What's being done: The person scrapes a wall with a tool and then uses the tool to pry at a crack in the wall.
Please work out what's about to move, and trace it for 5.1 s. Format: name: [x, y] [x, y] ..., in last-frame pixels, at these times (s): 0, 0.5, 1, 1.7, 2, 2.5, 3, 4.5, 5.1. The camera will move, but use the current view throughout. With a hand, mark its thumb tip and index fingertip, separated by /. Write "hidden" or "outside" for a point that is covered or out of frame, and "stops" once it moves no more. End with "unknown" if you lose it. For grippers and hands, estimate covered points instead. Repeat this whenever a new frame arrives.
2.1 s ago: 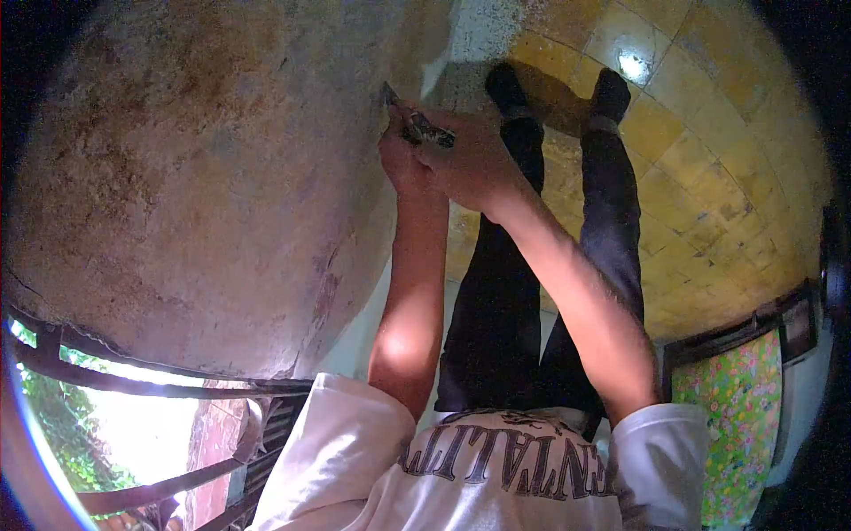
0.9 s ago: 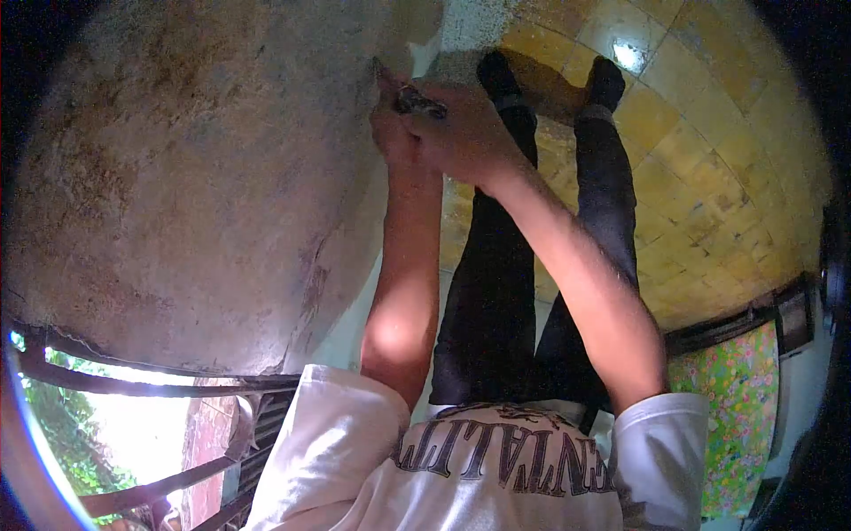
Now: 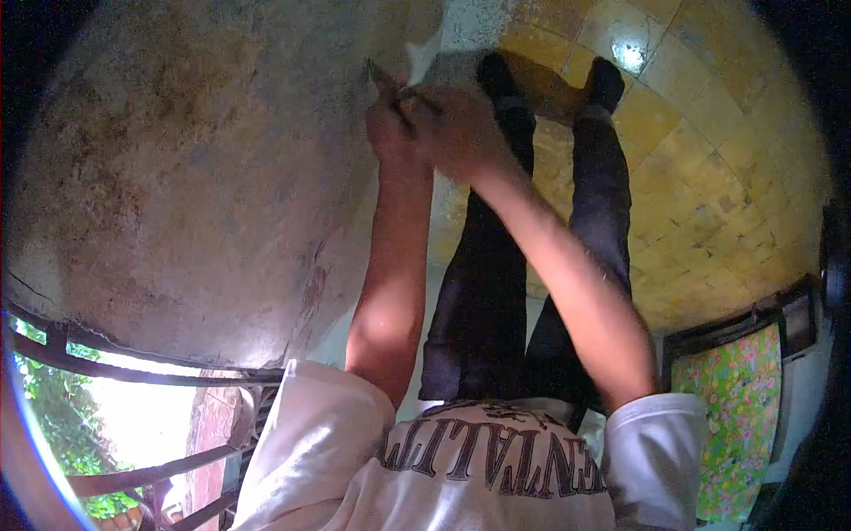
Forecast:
metal scraper with dark handle: [395, 93] [388, 93] [390, 92] [383, 85] [396, 74] [394, 111] stops
left hand: [380, 80]/[403, 79] [378, 84]/[406, 90] [381, 86]/[400, 82] [371, 73]/[394, 64] [382, 68]/[403, 63] [386, 94]/[411, 100] [386, 99]/[406, 98] [399, 102]/[410, 99] [400, 104]/[415, 102]
right hand: [399, 110]/[401, 106] [392, 107]/[398, 108] [390, 106]/[397, 103] [379, 100]/[387, 95] [390, 93]/[401, 87] [397, 123]/[401, 111] [397, 130]/[402, 121] [380, 127]/[405, 124] [385, 129]/[409, 124]

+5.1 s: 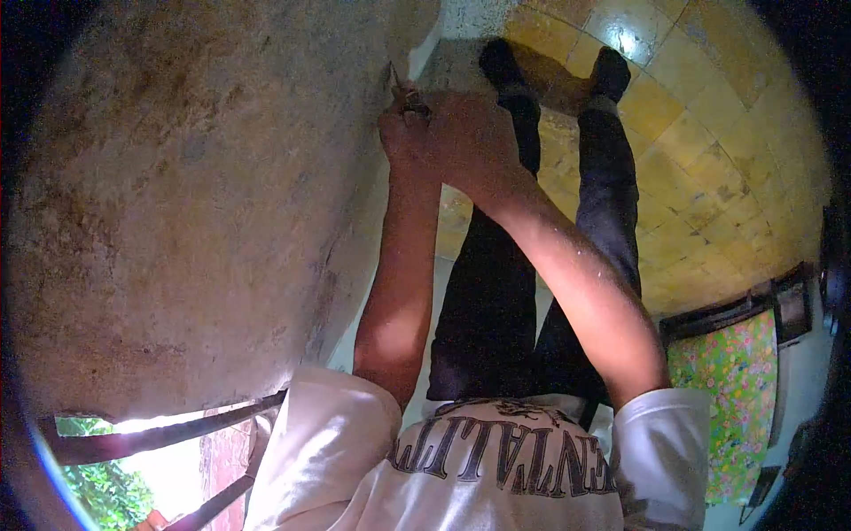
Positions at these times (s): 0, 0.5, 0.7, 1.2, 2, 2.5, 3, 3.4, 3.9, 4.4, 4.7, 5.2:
left hand: [412, 93]/[428, 91] [418, 94]/[431, 99] [411, 89]/[426, 88] [411, 90]/[423, 91] [408, 89]/[417, 87] [395, 84]/[416, 86] [399, 89]/[413, 87] [396, 90]/[411, 88] [392, 88]/[406, 87] [407, 79]/[415, 78] [404, 81]/[413, 81] [393, 74]/[409, 68]
right hand: [406, 121]/[431, 115] [418, 116]/[439, 113] [422, 109]/[439, 105] [416, 117]/[437, 110] [425, 119]/[433, 108] [423, 118]/[432, 108] [417, 118]/[430, 106] [410, 123]/[429, 116] [405, 123]/[427, 118] [423, 115]/[431, 106] [419, 116]/[428, 104] [430, 110]/[438, 108]

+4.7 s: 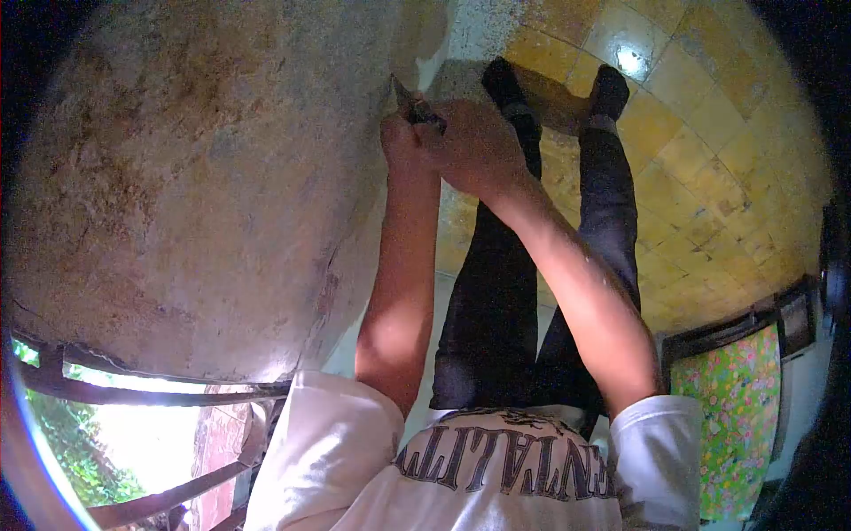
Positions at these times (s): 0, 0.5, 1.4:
metal scraper with dark handle: [415, 108] [412, 103] [409, 79]
left hand: [408, 98]/[416, 98] [397, 91]/[412, 86] [394, 81]/[411, 71]
right hand: [416, 129]/[426, 119] [426, 124]/[434, 122] [425, 96]/[432, 94]

